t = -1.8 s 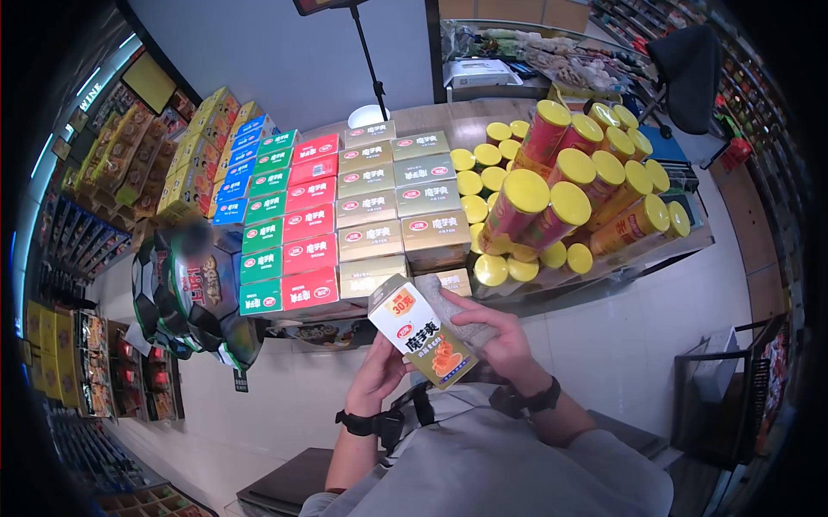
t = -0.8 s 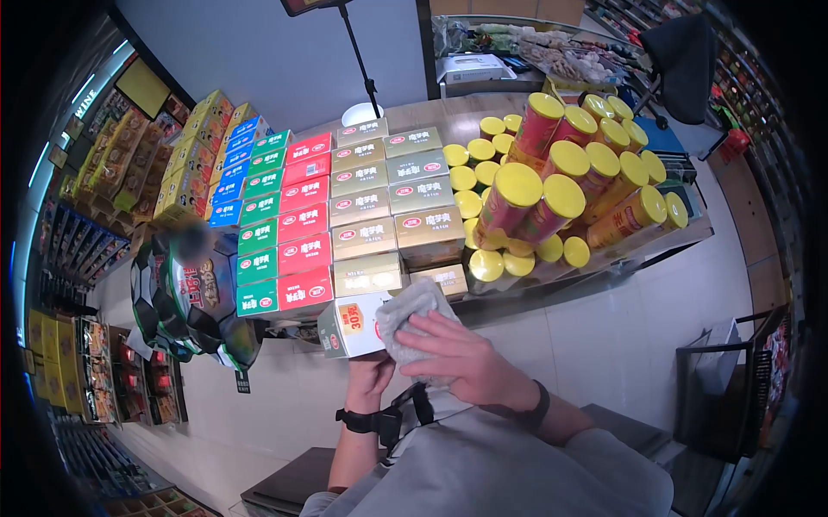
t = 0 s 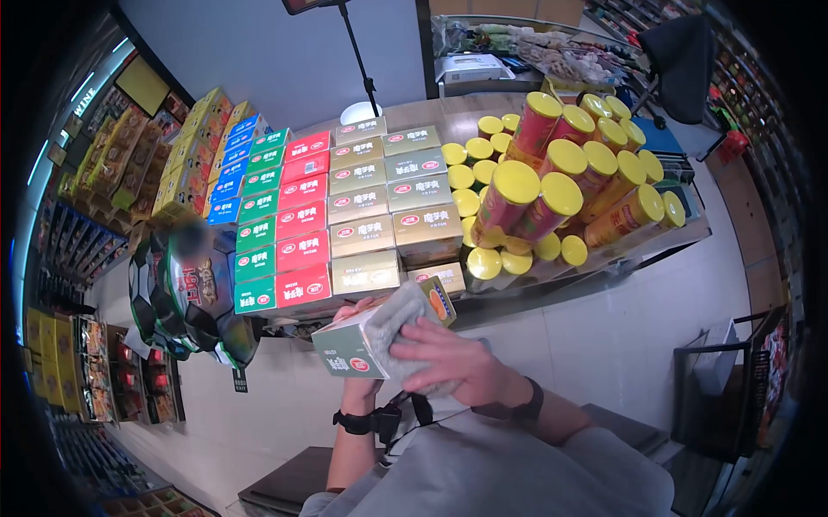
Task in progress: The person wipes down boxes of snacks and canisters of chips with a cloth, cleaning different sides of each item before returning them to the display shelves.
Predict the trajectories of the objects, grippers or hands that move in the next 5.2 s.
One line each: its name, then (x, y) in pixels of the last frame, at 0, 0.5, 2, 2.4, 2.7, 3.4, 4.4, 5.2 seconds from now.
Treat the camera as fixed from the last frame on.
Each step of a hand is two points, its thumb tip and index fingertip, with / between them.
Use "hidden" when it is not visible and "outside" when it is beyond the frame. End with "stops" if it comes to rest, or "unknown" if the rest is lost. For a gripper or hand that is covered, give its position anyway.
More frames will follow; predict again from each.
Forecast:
white and gold snack box: (378, 336) (377, 337) (389, 300) (392, 297) (396, 301) (403, 326) (425, 320) (393, 327)
gray cleaning cloth: (409, 331) (429, 309) (409, 339) (414, 330) (415, 324) (424, 295) (459, 275) (422, 315)
left hand: (384, 338)/(360, 310) (384, 338)/(366, 304) (361, 338)/(383, 313) (366, 330)/(382, 308) (370, 330)/(385, 309) (422, 349)/(397, 311) (387, 328)/(402, 307) (383, 340)/(396, 317)
right hand: (434, 372)/(405, 386) (441, 349)/(412, 346) (427, 385)/(404, 380) (440, 376)/(407, 378) (444, 364)/(414, 368) (450, 332)/(415, 329) (475, 305)/(451, 287) (454, 343)/(408, 321)

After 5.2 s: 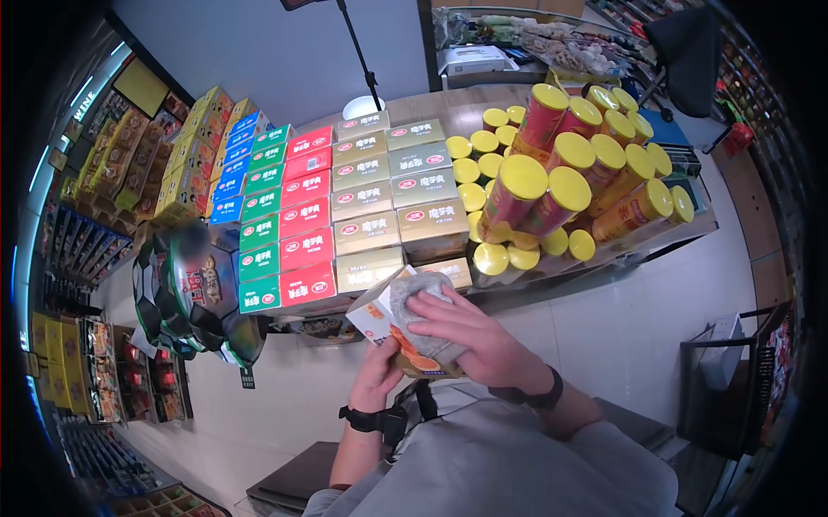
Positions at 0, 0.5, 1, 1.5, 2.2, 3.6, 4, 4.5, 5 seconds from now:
white and gold snack box: (399, 326) (375, 324) (347, 297) (356, 302) (458, 312) (444, 260) stops
gray cleaning cloth: (428, 315) (416, 326) (410, 329) (441, 361) (500, 351) (479, 323) (536, 294) (552, 260) (615, 312)
pink chip canister twin pack: (533, 203) (533, 203) (533, 203) (533, 203) (533, 203) (533, 203) (533, 203) (537, 203) (587, 269)
left hand: (389, 339)/(402, 315) (367, 342)/(372, 312) (317, 315)/(365, 283) (333, 320)/(354, 297) (444, 325)/(420, 290) (455, 314)/(441, 292) (485, 299)/(474, 271) (517, 233)/(493, 191) (536, 305)/(521, 249)
right hand: (461, 343)/(414, 322) (454, 353)/(402, 345) (426, 376)/(396, 371) (466, 366)/(428, 360) (497, 347)/(495, 341) (488, 316)/(473, 302) (550, 299)/(545, 280) (565, 263)/(556, 245) (632, 309)/(617, 296)

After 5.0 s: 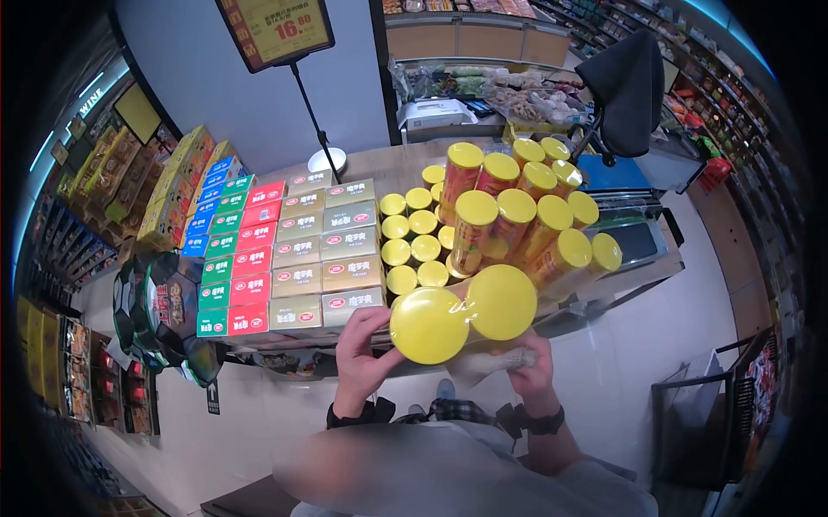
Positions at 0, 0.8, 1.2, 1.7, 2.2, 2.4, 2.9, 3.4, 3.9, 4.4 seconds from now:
gray cleaning cloth: (489, 366) (403, 428) (452, 419) (465, 390) (472, 365) (445, 399) (463, 386) (456, 401) (481, 367) (484, 365)
pink chip canister twin pack: (463, 323) (398, 375) (419, 384) (429, 397) (421, 399) (406, 393) (385, 366) (401, 360) (428, 385) (435, 385)
left hand: (411, 353)/(388, 304) (347, 390)/(393, 367) (376, 404)/(415, 366) (393, 413)/(423, 373) (375, 413)/(412, 379) (369, 399)/(405, 368) (334, 378)/(373, 351) (372, 372)/(414, 353) (413, 404)/(420, 368) (418, 395)/(421, 368)
right hand: (510, 363)/(492, 350) (436, 454)/(395, 450) (492, 438)/(445, 446) (488, 415)/(448, 407) (488, 398)/(448, 379) (477, 426)/(430, 427) (478, 408)/(453, 392) (475, 430)/(447, 425) (493, 397)/(465, 374) (509, 396)/(474, 380)

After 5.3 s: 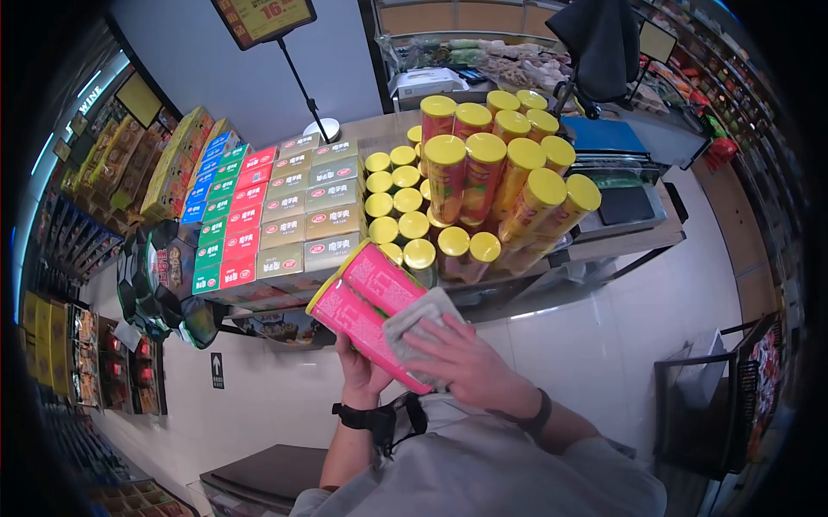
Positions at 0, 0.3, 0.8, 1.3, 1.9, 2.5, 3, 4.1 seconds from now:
gray cleaning cloth: (424, 335) (400, 356) (409, 313) (416, 299) (381, 334) (453, 285) (454, 308) (474, 287)
pink chip canister twin pack: (378, 314) (393, 313) (392, 333) (396, 335) (394, 334) (387, 328) (369, 309) (384, 298)
left hand: (334, 332)/(373, 298) (347, 330)/(383, 306) (371, 352)/(395, 315) (412, 369)/(394, 333) (409, 370)/(388, 342) (352, 350)/(364, 319) (325, 334)/(356, 298) (322, 373)/(350, 305)
right hand: (443, 383)/(406, 379) (431, 397)/(393, 400) (435, 361)/(386, 351) (451, 329)/(412, 301) (411, 369)/(374, 353) (483, 312)/(452, 284) (472, 332)/(452, 311) (477, 317)/(471, 288)

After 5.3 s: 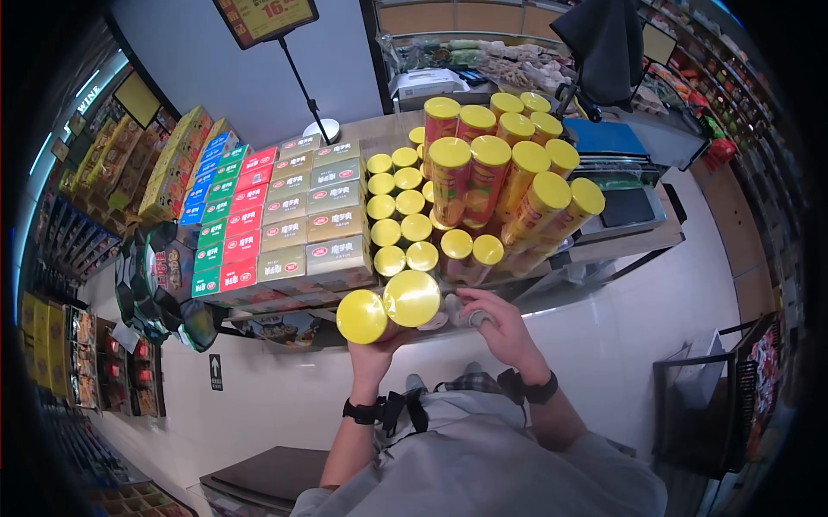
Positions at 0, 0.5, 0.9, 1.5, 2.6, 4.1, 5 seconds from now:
gray cleaning cloth: (455, 314) (460, 282) (441, 282) (428, 285) (519, 300) (581, 284) (580, 279)
pink chip canister twin pack: (389, 313) (411, 249) (402, 234) (396, 225) stops
yellow chip canister twin pack: (551, 215) (551, 215) (551, 215) (551, 215) (551, 215) (534, 281) (527, 272)
left hand: (414, 335)/(395, 311) (423, 268)/(399, 248) (405, 257)/(372, 231) (394, 254)/(363, 230) (480, 279)/(469, 258) (510, 285)/(518, 266) (513, 276)/(512, 259)
right hand: (482, 321)/(465, 310) (463, 283)/(455, 283) (451, 272)/(439, 273) (439, 272)/(428, 272) (534, 295)/(527, 281) (592, 272)/(578, 251) (594, 317)/(582, 309)

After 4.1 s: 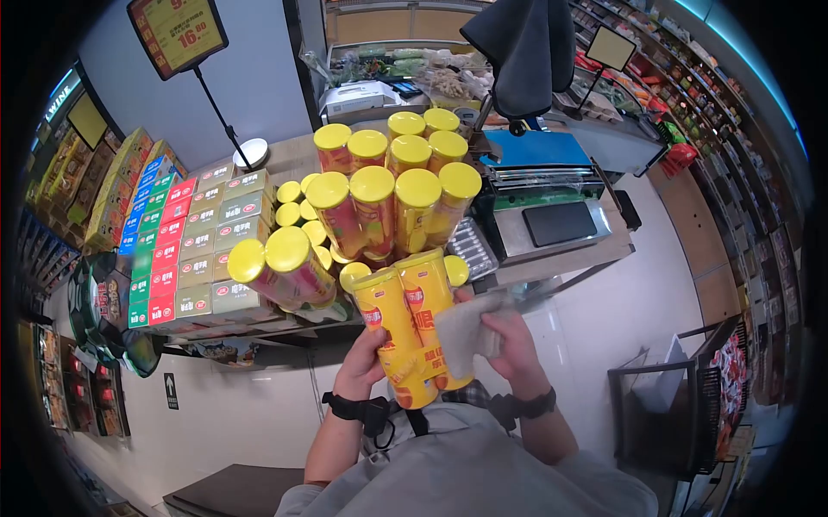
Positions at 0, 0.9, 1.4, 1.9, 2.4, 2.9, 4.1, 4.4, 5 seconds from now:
gray cleaning cloth: (471, 331) (470, 325) (454, 326) (459, 320) (488, 291) (470, 324) (466, 311) (464, 328) (464, 336)
yellow chip canister twin pack: (414, 330) (406, 319) (402, 325) (427, 329) (444, 320) (448, 313) (439, 341) (436, 341) (417, 326)
left hand: (384, 335)/(404, 309) (383, 327)/(394, 303) (381, 342)/(392, 316) (443, 358)/(423, 323) (466, 354)/(446, 320) (464, 361)/(439, 326) (383, 327)/(418, 306) (433, 339)/(435, 323) (395, 333)/(405, 297)
right hand: (484, 318)/(471, 293) (490, 366)/(467, 361) (473, 364)/(449, 355) (479, 351)/(452, 342) (504, 319)/(486, 299) (499, 345)/(473, 341) (483, 337)/(456, 321) (480, 351)/(456, 348) (481, 361)/(463, 363)

